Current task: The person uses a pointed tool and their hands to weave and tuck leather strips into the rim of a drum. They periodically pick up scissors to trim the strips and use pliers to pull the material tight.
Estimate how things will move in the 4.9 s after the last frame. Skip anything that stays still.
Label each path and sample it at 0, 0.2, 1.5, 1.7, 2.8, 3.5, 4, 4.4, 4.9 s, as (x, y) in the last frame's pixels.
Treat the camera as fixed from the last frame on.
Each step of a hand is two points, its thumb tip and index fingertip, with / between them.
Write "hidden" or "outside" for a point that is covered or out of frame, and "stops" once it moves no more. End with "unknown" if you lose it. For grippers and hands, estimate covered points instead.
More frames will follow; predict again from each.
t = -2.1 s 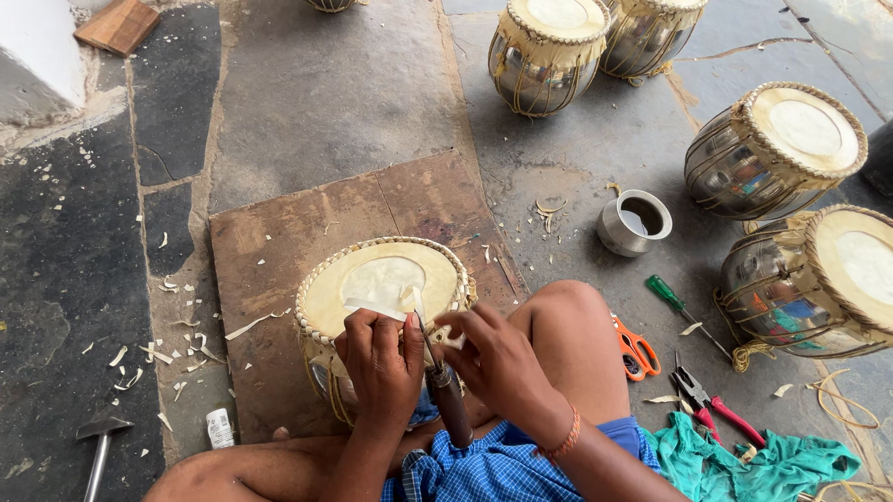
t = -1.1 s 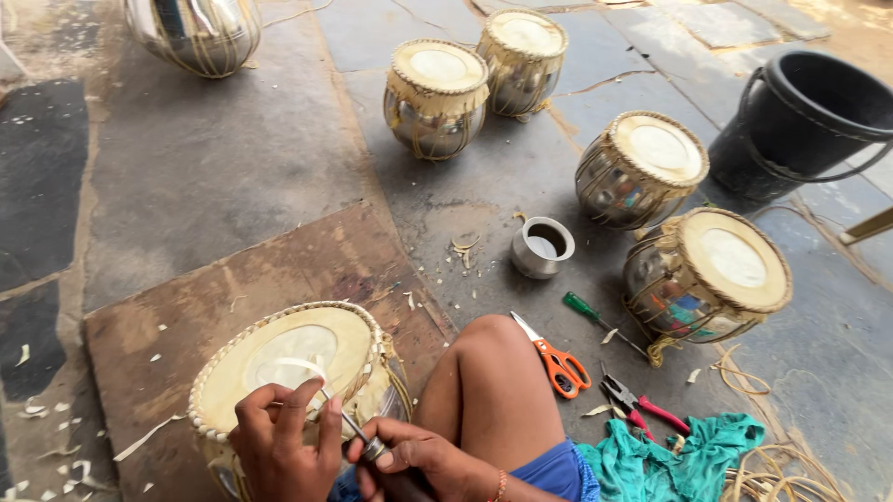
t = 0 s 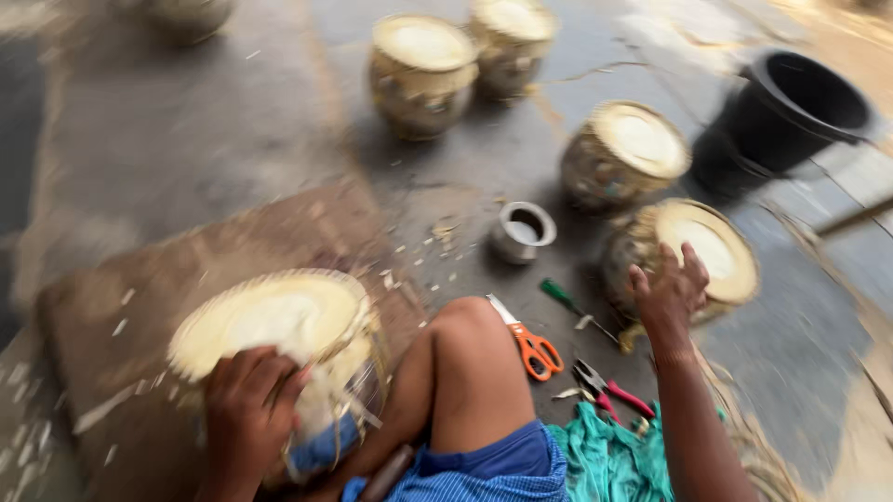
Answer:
metal drum with braided hide rim: (282, 363) (283, 369) (266, 378) (262, 371) (265, 375) (289, 374) (279, 374) (271, 375) (269, 372)
awl with dark wooden handle: (386, 474) (386, 474) (390, 398) (374, 398) (358, 434) (367, 463) (367, 463) (367, 463) (354, 458)
long pale leather strip: (356, 404) (337, 394) (278, 324) (272, 321) (316, 389) (346, 420) (311, 381) (334, 404) (332, 448)
left hand: (302, 377)/(287, 370) (307, 373)/(291, 357) (294, 352)/(269, 336) (306, 356)/(268, 335) (299, 364)/(294, 360) (321, 403)/(317, 401) (321, 411)/(309, 398) (311, 406)/(299, 407) (305, 413)/(289, 424)
right hand: (614, 259)/(650, 234) (459, 341)/(457, 328) (396, 429)/(391, 379) (372, 417)/(365, 372) (364, 446)/(350, 397) (380, 432)/(361, 432) (337, 393)/(308, 369) (366, 416)/(367, 402) (352, 496)/(370, 460)

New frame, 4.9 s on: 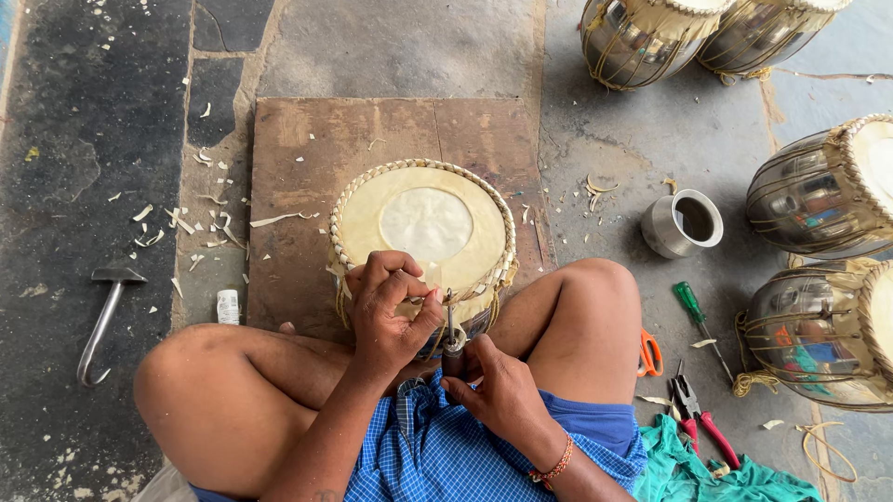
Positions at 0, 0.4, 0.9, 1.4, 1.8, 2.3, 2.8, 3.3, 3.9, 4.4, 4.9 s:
metal drum with braided hide rim: (423, 248) (422, 248) (419, 251) (418, 248) (419, 246) (417, 242) (408, 243) (413, 223) (431, 223) (427, 241) (420, 200)
awl with dark wooden handle: (453, 356) (453, 356) (451, 358) (450, 356) (452, 367) (452, 367) (464, 326) (535, 312) (498, 280) (553, 305) (748, 261)
long pale leather strip: (455, 335) (453, 335) (450, 336) (437, 292) (429, 292) (434, 297) (410, 293) (384, 289) hidden hidden hidden
left hand: (441, 296)/(427, 299) (438, 296)/(423, 300) (437, 293)/(423, 302) (441, 301)/(433, 301) (437, 308)/(431, 304) (444, 307)/(436, 301) (431, 238)/(422, 226) (432, 232)/(433, 221) (464, 258)/(461, 237) (445, 269)/(449, 252) (445, 266)/(444, 258)
right hand: (445, 385)/(468, 363) (442, 386)/(467, 365) (438, 389)/(468, 367) (442, 383)/(467, 362) (453, 305)/(449, 288) (467, 314)/(475, 299) (456, 344)/(466, 309) (503, 319)/(511, 315) (482, 290)/(500, 292) (530, 307)/(545, 284) (736, 278)/(761, 267)

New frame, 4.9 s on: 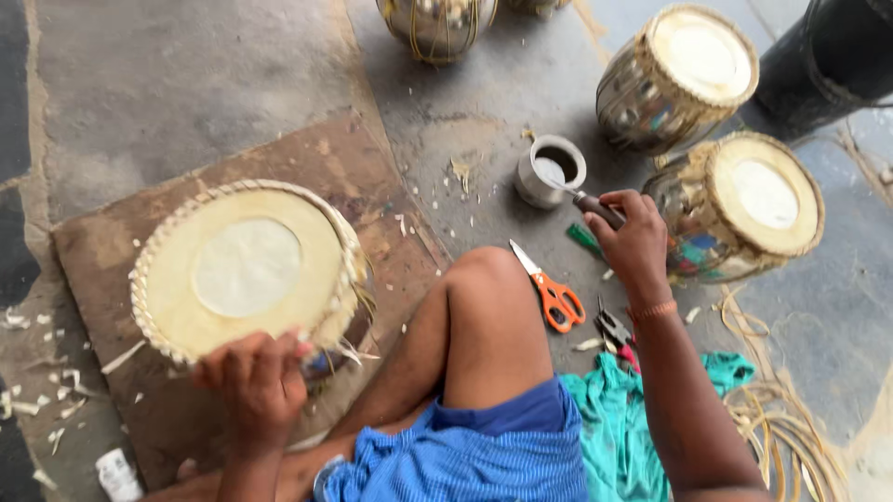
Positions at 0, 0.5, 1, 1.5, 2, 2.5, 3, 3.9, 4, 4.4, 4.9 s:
metal drum with braided hide rim: (251, 279) (261, 301) (269, 297) (273, 295) (281, 299) (268, 302) stops
awl with dark wooden handle: (593, 206) (559, 133) (331, 256) (188, 321) (179, 344) (253, 331) (247, 324) stops
long pale leather strip: hidden (356, 392) (356, 392) (356, 392) (356, 392) (356, 392) (308, 409) (328, 410) (330, 416) (316, 416) (319, 416)
left hand: (296, 344)/(291, 336) (284, 374)/(277, 361) (266, 362)/(259, 337) (250, 357)/(246, 333) (251, 361)/(246, 343) (249, 365)/(236, 348) (273, 401)/(254, 387) (319, 425)/(318, 402) (333, 430)/(332, 404) (306, 416)/(301, 406) (298, 404)/(292, 401)
right hand: (590, 225)/(606, 207) (558, 132)/(574, 112) (338, 207)/(330, 193) (188, 240)/(175, 278) (148, 300)/(152, 334) (206, 324)/(196, 289) (325, 430)/(328, 421) (364, 436)/(366, 429) (352, 440)/(347, 432) (333, 401)/(328, 393) (331, 410)/(332, 401)

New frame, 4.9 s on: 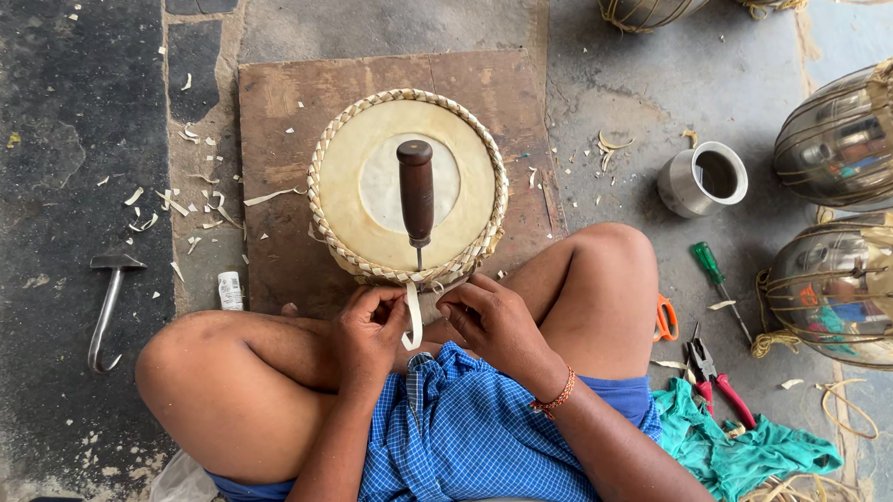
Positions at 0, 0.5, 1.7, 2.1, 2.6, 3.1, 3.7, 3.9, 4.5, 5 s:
metal drum with braided hide rim: (409, 191) (409, 191) (409, 191) (412, 211) (411, 193) (414, 188) (413, 179) (410, 168) (396, 201) (390, 197)
awl with dark wooden handle: (416, 199) (416, 199) (416, 199) (480, 120) (474, 366) (495, 349) (495, 349) (495, 349) (512, 330) (791, 150)
long pale leather strip: (413, 317) (415, 313) (407, 319) (407, 319) (407, 319) (438, 233) (394, 242) (378, 224) (387, 196) (387, 196)
left hand: (406, 296)/(401, 291) (411, 295)/(406, 290) (403, 290)/(419, 257) (429, 308)/(441, 283) (393, 279)/(394, 260) (411, 285)/(400, 266) (412, 267)/(403, 252) (414, 269)/(398, 257) (409, 286)/(390, 270) (408, 267)/(398, 262)
right hand: (444, 311)/(444, 304) (439, 305)/(433, 288) (435, 238)/(462, 213) (501, 54)/(460, 70) (441, 366)/(424, 339) (425, 272)/(430, 250) (419, 257)/(413, 236) (427, 246)/(420, 232) (537, 329)/(523, 293) (770, 146)/(810, 119)

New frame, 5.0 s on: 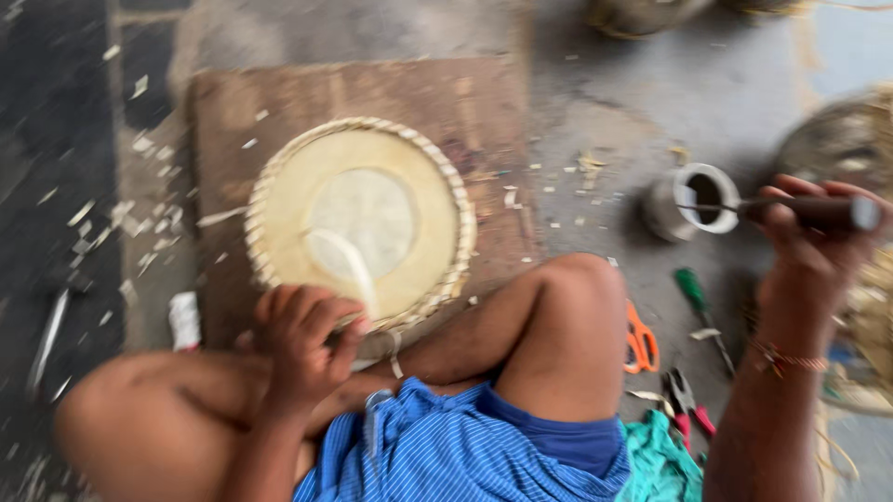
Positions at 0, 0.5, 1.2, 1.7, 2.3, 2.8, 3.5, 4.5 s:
metal drum with braided hide rim: (360, 227) (359, 220) (376, 226) (383, 232) (387, 229) (377, 236) stops
awl with dark wooden handle: (795, 212) (739, 184) (488, 209) (310, 248) (352, 295) (383, 255) (383, 255) (399, 274)
left hand: (365, 321)/(356, 313) (362, 319)/(363, 307) (343, 313)/(327, 293) (364, 304)/(362, 271) (349, 291)/(345, 264) (395, 356)/(389, 359) (392, 348)/(389, 347) (386, 348)/(371, 350)
right hand: (772, 212)/(819, 189) (722, 177)/(736, 164) (496, 184)/(480, 191) (286, 192)/(273, 218) (389, 236)/(389, 284) (385, 392)/(384, 398) (406, 382)/(407, 388) (337, 231)/(339, 212)

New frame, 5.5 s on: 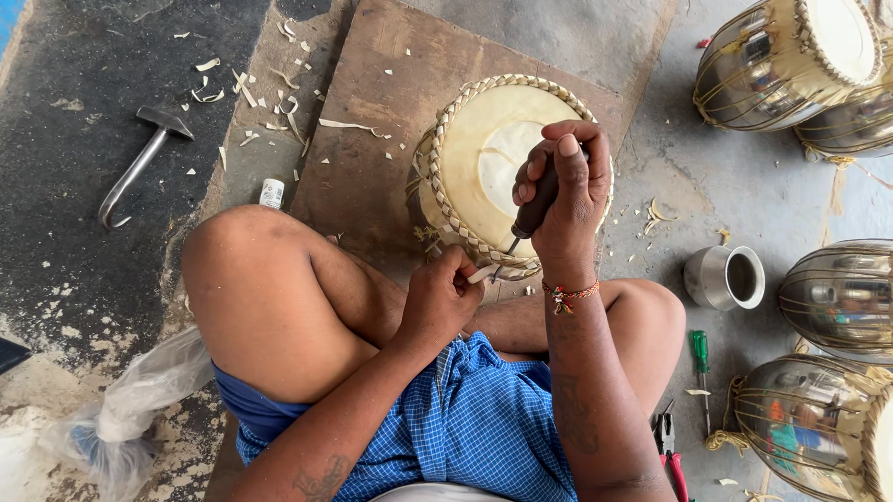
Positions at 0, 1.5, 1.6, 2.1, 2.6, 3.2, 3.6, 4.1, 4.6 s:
metal drum with braided hide rim: (505, 179) (510, 177) (507, 185) (507, 190) (518, 177) (521, 167) (520, 168) (516, 170) (511, 164)
awl with dark wooden handle: (534, 209) (560, 230) (559, 234) (564, 239) (641, 236) (646, 228) (637, 272) (605, 314) (589, 321)
short pale leather strip: (481, 275) (498, 282) (501, 262) (519, 243) (537, 224) stops
left hand: (483, 281)/(471, 277) (499, 271)/(501, 259) (499, 252)/(503, 253) (532, 232)/(520, 218) (518, 278)/(503, 255) (511, 264)/(506, 257) (515, 273)/(508, 254) (514, 276)/(509, 254) (511, 273)/(502, 258)
right hand: (569, 139)/(554, 138) (571, 185)/(572, 160) (570, 187)/(571, 162) (595, 185)/(586, 157) (735, 196)/(723, 179) (727, 202)/(711, 185) (679, 268)/(699, 256) (620, 343)/(587, 304) (593, 343)/(566, 292)

